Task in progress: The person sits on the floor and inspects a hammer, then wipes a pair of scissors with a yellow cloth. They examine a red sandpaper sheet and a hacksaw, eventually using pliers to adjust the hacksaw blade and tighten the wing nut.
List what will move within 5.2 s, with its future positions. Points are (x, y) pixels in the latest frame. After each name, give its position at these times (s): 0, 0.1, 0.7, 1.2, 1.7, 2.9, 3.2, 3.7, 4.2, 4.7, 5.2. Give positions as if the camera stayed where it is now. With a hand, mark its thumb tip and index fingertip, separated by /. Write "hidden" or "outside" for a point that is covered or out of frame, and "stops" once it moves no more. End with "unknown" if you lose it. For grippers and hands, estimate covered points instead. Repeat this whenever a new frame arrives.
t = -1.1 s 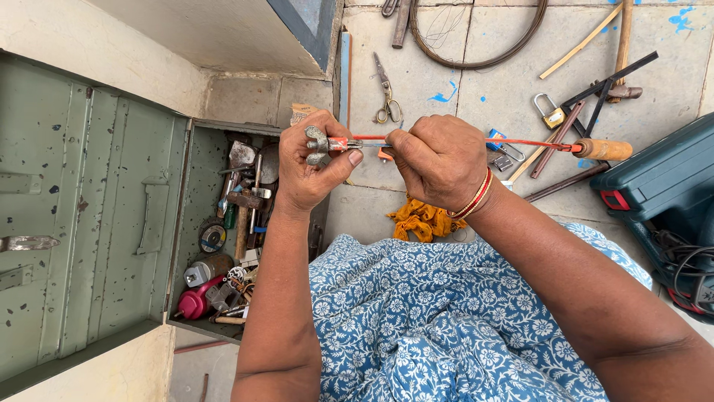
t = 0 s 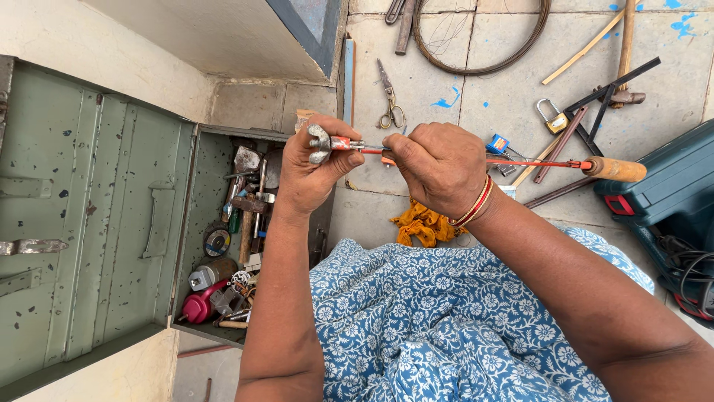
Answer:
orange hacksaw with wooden handle: (474, 159) (479, 156) (483, 160) (465, 170) (452, 171) (416, 174) (416, 170) (425, 162) (427, 178) (437, 184) (420, 166)
left hand: (365, 158)/(353, 139) (365, 161)/(355, 145) (368, 156)/(360, 146) (369, 148)/(364, 133) (367, 159)/(362, 138) (361, 160)/(347, 141) (358, 181)/(341, 162) (360, 188)/(341, 171) (364, 176)/(342, 164) (370, 174)/(348, 147) (363, 162)/(342, 146)
right hand: (388, 155)/(389, 142) (393, 156)/(389, 143) (393, 155)/(394, 142) (390, 151)/(394, 138) (390, 154)/(392, 144) (398, 160)/(401, 155) (382, 170)/(386, 162) (379, 180)/(379, 168) (382, 172)/(384, 160) (383, 168)/(384, 157) (387, 160)/(389, 149)

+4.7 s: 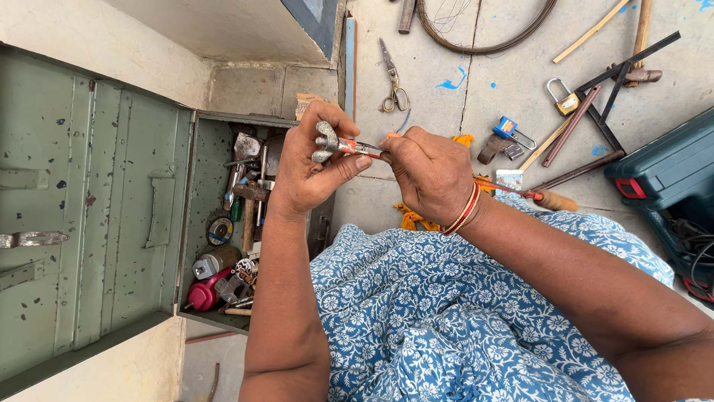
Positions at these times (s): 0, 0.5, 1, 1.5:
orange hacksaw with wooden handle: (441, 172) (422, 153) (438, 163) (434, 153)
left hand: (370, 162)/(347, 133) (363, 150)/(341, 133) (366, 137)/(348, 118) (374, 132)/(371, 121)
right hand: (384, 156)/(385, 144) (387, 146)/(390, 135) (390, 140)/(395, 129) (391, 135)/(395, 125)

